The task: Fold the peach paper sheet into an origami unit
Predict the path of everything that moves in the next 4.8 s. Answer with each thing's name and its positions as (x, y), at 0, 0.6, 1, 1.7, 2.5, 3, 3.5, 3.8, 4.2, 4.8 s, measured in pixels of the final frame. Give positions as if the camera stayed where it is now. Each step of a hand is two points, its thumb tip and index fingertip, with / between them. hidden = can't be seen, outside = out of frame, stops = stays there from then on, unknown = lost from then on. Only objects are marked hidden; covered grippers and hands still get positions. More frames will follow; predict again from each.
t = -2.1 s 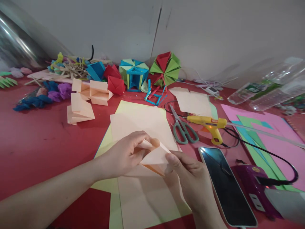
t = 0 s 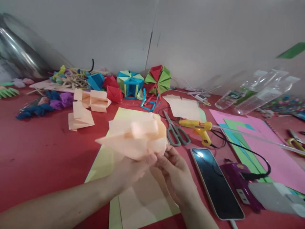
partly folded peach origami paper: (139, 138) (151, 145) (155, 146) (155, 145) (156, 145) (156, 140) (161, 160) (160, 161) (162, 157) (158, 147)
left hand: (157, 154)/(158, 158) (149, 152)/(142, 166) (150, 156)/(142, 169) (150, 162)/(143, 173) (152, 162)/(149, 170) (146, 156)/(144, 164) unknown
right hand: (159, 152)/(162, 150) (157, 163)/(160, 159) (156, 168)/(156, 164) (158, 163)/(156, 162) (155, 164)/(155, 161) (163, 158)/(163, 157) (172, 159)/(179, 144) (170, 160)/(175, 136) (171, 161)/(169, 156) (168, 150)/(172, 140)

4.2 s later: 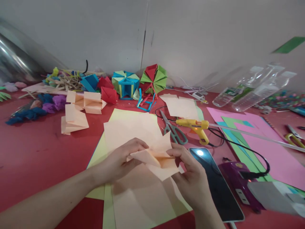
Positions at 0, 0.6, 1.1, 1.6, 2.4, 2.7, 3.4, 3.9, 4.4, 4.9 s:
partly folded peach origami paper: (157, 159) (153, 148) (151, 153) (150, 150) (144, 161) (144, 163) (142, 162) (143, 161) (142, 163) (137, 158)
left hand: (144, 157)/(149, 160) (149, 158)/(140, 168) (150, 162)/(149, 168) (151, 171)/(152, 159) (145, 151)/(148, 160) (145, 152)/(148, 162) (145, 155)/(148, 156) (146, 156)/(147, 152) (148, 153)/(148, 159) (140, 145)/(141, 149)
right hand: (167, 162)/(165, 157) (163, 151)/(167, 140) (163, 151)/(166, 136) (160, 154)/(167, 136) (156, 158)/(150, 143) (152, 158)/(153, 138) (152, 157)/(149, 153) (152, 158)/(149, 160) (152, 158)/(149, 156) (151, 160)/(153, 157)

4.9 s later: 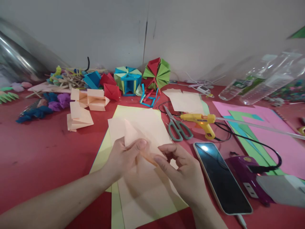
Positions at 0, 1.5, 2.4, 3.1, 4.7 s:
partly folded peach origami paper: (142, 153) (144, 154) (148, 151) (144, 170) (147, 155)
left hand: (145, 140)/(146, 144) (152, 148)/(156, 150) (146, 142)/(146, 133) (149, 162)/(146, 167) unknown
right hand: (157, 154)/(159, 152) (158, 154)/(162, 160) (163, 153)/(164, 155) (153, 166)/(150, 165) (172, 147)/(171, 163)

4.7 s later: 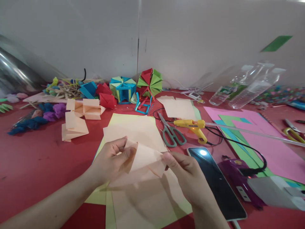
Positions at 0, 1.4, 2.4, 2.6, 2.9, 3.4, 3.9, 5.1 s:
partly folded peach origami paper: (141, 163) (137, 169) (142, 170) (141, 170) (143, 171) (140, 174) (143, 169) (143, 154)
right hand: (163, 153)/(163, 169) (148, 165)/(147, 162) (156, 154)/(155, 162) (152, 160)/(153, 162) (155, 155)/(156, 161) (151, 157)/(152, 163) (155, 152)/(156, 161) (152, 152)/(154, 164)

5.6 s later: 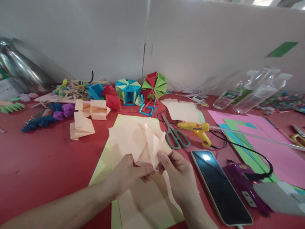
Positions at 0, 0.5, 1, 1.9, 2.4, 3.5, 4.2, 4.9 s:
partly folded peach origami paper: (152, 148) (151, 149) (150, 148) (142, 137) (153, 149) (164, 149) (168, 146) (166, 148)
left hand: (156, 166)/(156, 175) (158, 169)/(158, 172) (156, 166)/(154, 177) (147, 154)/(142, 170) (149, 168)/(143, 179) (149, 160)/(145, 165) (145, 155)/(148, 158) (144, 149)/(142, 159)
right hand: (159, 150)/(161, 163) (160, 152)/(161, 164) (159, 152)/(162, 163) (151, 156)/(156, 169) (164, 154)/(167, 153) (171, 157)/(172, 157) (172, 153)/(173, 161) (171, 153)/(175, 162)

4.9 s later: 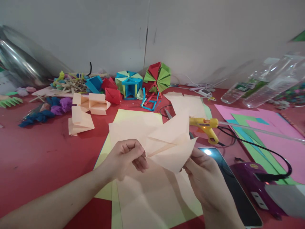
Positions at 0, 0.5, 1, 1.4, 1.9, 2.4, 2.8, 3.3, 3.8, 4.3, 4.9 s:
partly folded peach origami paper: (171, 146) (168, 146) (168, 146) (159, 157) (152, 159) (151, 153) (153, 153) (154, 151) (155, 150) (149, 144) (153, 147)
left hand: (146, 147)/(143, 157) (146, 155)/(140, 161) (149, 156)/(142, 166) (144, 142)/(152, 154) (153, 164)/(154, 170) (152, 155)/(152, 163) (155, 158)/(156, 173) (153, 179)/(157, 183) (159, 176)/(159, 183) (157, 166)/(157, 175) (159, 174)/(161, 183)
right hand: (176, 152)/(180, 162) (176, 153)/(179, 160) (174, 154)/(178, 160) (167, 156)/(165, 158) (161, 159)/(158, 146) (158, 160)/(162, 155) (159, 156)/(161, 165) (161, 154)/(162, 161) (161, 154)/(166, 162) (164, 156)/(167, 147) (165, 152)/(168, 161)

